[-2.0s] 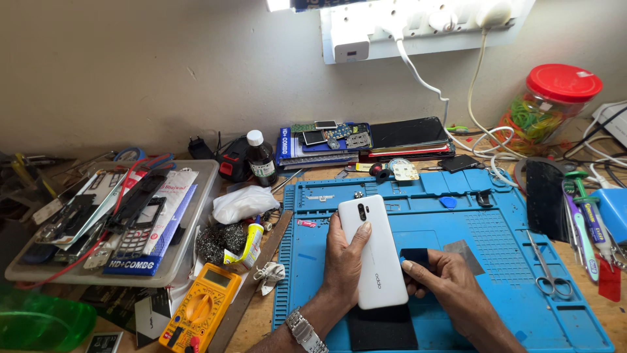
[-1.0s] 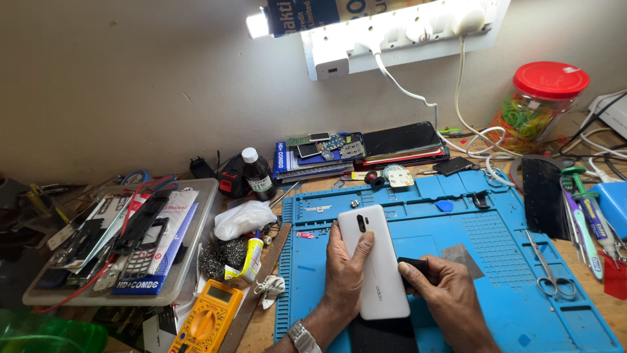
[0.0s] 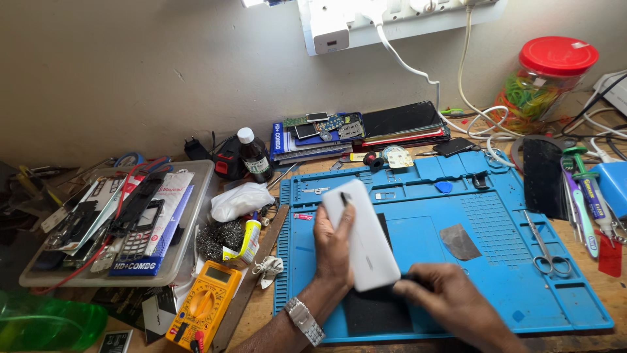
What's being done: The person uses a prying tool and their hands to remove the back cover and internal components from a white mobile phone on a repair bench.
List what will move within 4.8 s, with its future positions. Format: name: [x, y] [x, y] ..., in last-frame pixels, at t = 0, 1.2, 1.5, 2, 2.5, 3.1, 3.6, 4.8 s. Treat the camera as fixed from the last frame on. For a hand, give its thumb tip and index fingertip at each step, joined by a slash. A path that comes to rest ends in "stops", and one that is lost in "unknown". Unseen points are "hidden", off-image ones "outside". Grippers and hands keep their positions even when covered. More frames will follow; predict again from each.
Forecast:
white Oppo phone: [361, 235] [357, 230] [354, 229] [366, 217] [363, 216] [370, 249] [372, 246] [374, 244]
small black pry card: [409, 280] [415, 262] [413, 258] [406, 261] [405, 260] [423, 199] [413, 187] [415, 206]
left hand: [350, 206]/[345, 200] [342, 206]/[333, 199] [338, 203]/[330, 197] [346, 194]/[338, 190] [340, 196]/[334, 193] [360, 266]/[356, 229] [377, 243]/[369, 224] [378, 230]/[365, 205]
right hand: [393, 288]/[408, 300] [403, 264]/[404, 274] [399, 261]/[396, 268] [393, 264]/[388, 269] [392, 260]/[389, 269] [420, 207]/[414, 215] [406, 193]/[402, 202] [407, 217]/[408, 205]

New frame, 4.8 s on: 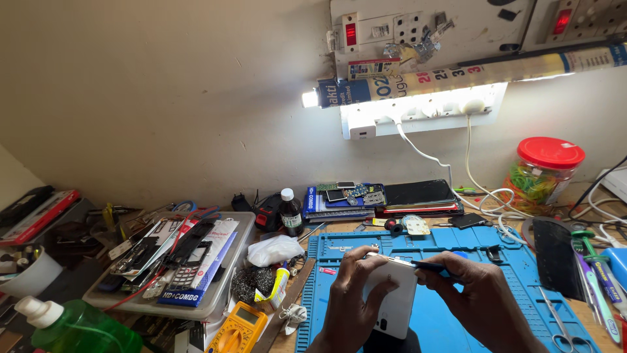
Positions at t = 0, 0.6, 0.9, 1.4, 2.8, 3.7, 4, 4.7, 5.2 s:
white Oppo phone: [390, 294] [395, 297] [394, 297] [395, 299] [390, 299] [389, 298] [391, 298] [380, 270] [384, 269]
small black pry card: [428, 266] [428, 264] [430, 265] [428, 269] [426, 296] [424, 322] [423, 328] [422, 299] [421, 293]
left hand: [394, 283]/[384, 258] [404, 283]/[387, 265] [401, 284]/[394, 272] [401, 288]/[391, 285] [398, 299]/[388, 289] [391, 322]/[398, 302] [392, 317]/[397, 303] [381, 260]/[385, 258] [386, 247]/[386, 252]
right hand: [421, 275]/[422, 264] [426, 276]/[421, 259] [428, 276]/[425, 268] [426, 279]/[425, 269] [417, 309]/[416, 292] [417, 331]/[417, 318] [416, 339]/[414, 325] [418, 312]/[415, 310] [413, 304]/[422, 315]

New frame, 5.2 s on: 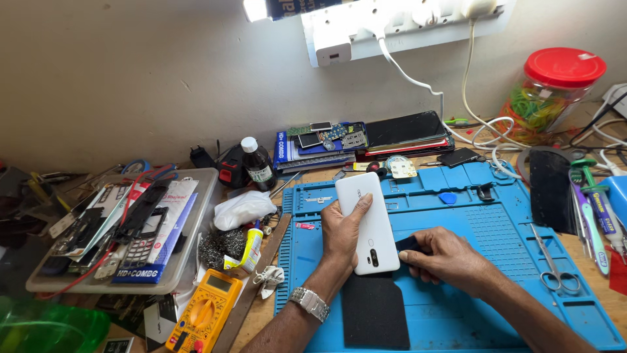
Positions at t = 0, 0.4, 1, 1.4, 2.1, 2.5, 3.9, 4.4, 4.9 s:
white Oppo phone: [367, 224] [367, 225] [366, 222] [376, 221] [371, 242] [363, 257] [391, 259] stops
small black pry card: [408, 245] [410, 257] [420, 257] [431, 262] stops
left hand: [369, 199]/[369, 204] [366, 199]/[367, 205] [349, 197]/[360, 201] [334, 194]/[363, 190] [339, 261]/[340, 254] [344, 275]/[347, 267] [377, 278]/[384, 267] [383, 285]/[384, 267] [385, 296]/[383, 266]
right hand: [399, 256]/[409, 266] [399, 266]/[406, 277] [417, 252]/[417, 262] [413, 236]/[419, 218] [416, 247]/[403, 213] [410, 266]/[395, 237] [421, 269]/[422, 255] [421, 269]/[417, 251] [420, 271]/[423, 263]

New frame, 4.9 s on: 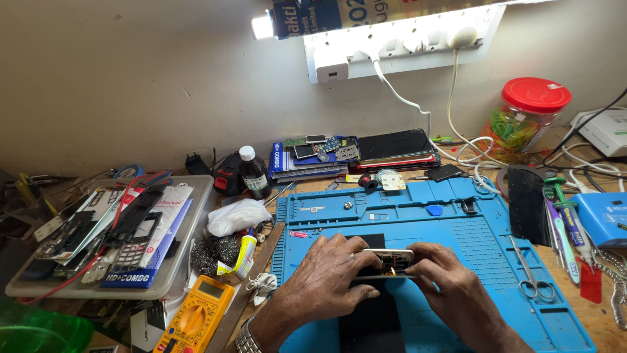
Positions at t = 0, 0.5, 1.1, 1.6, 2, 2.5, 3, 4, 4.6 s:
white Oppo phone: [384, 264] [383, 258] [378, 259] [377, 279] [384, 284] [381, 285] [382, 284] [379, 284] [378, 280]
left hand: [376, 301]/[374, 272] [369, 276]/[372, 267] [362, 272]/[369, 265] [363, 285]/[370, 276] [368, 293]/[378, 283] [363, 291]/[371, 283] [367, 299]/[366, 289] [360, 292]/[364, 288] [353, 285]/[362, 284]
right hand: [409, 277]/[411, 270] [415, 274]/[414, 250] [414, 253]/[405, 237] [538, 253]/[536, 240] [467, 293]/[458, 266] [411, 292]/[394, 259] [410, 295]/[404, 277] [413, 286]/[390, 254] [407, 291]/[399, 251]

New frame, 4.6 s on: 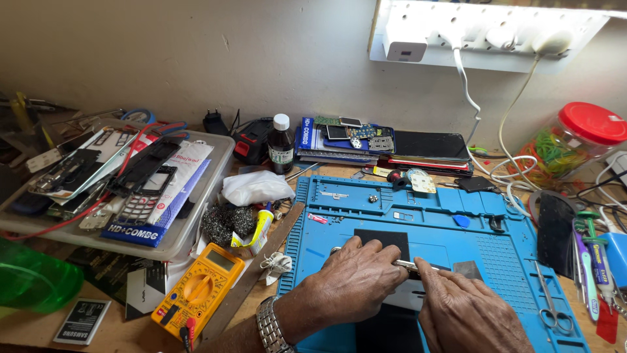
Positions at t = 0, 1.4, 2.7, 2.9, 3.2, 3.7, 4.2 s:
white Oppo phone: [403, 284] [400, 301] [398, 253] [399, 248] [414, 257] [434, 262] [430, 263]
thin grey pry sheet: [467, 271] [467, 278] [466, 277] [468, 279] [479, 265] [504, 237] [493, 232]
left hand: [380, 285]/[388, 285] [390, 318]/[387, 311] [393, 266]/[397, 250] [395, 255]/[399, 243] [415, 250]/[418, 243] [428, 271]/[432, 259] [423, 273]/[430, 258]
right hand: [430, 301]/[426, 258] [468, 297]/[471, 266] [473, 301]/[472, 274] [477, 297]/[469, 271] [482, 296]/[467, 275] [531, 245]/[533, 220] [490, 242]/[492, 223]

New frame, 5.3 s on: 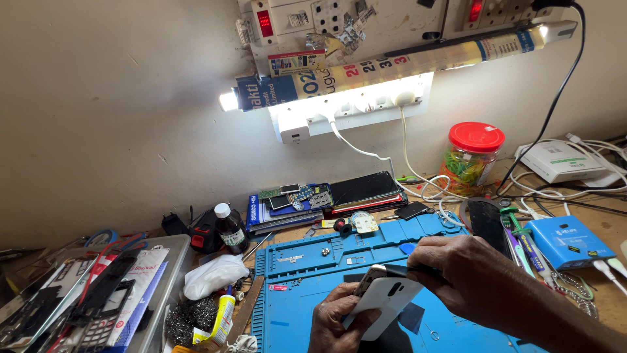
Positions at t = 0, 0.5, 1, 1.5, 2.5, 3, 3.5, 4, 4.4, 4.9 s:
white Oppo phone: [382, 303] [387, 304] [388, 303] [355, 294] [366, 306] [368, 308] [367, 307] [367, 305] [369, 308] [372, 312]
thin grey pry sheet: [400, 272] [413, 277] [424, 278] [399, 278] [394, 280] [392, 274] [388, 266] [385, 259] [394, 265] [394, 267]
left hand: [378, 315]/[380, 304] [382, 317]/[383, 305] [382, 315]/[384, 305] [341, 278]/[352, 281] [361, 295]/[365, 297] [363, 298]/[365, 299] [362, 298]/[363, 299] [361, 296]/[363, 297] [362, 297]/[343, 286] [354, 259]/[353, 260]
right hand: [413, 285]/[420, 278] [424, 291]/[428, 283] [432, 292]/[430, 282] [398, 288]/[391, 285] [387, 289]/[382, 293] [385, 282]/[380, 288] [381, 275]/[377, 283] [378, 270]/[376, 277] [387, 273]/[382, 275] [385, 275]/[381, 277]

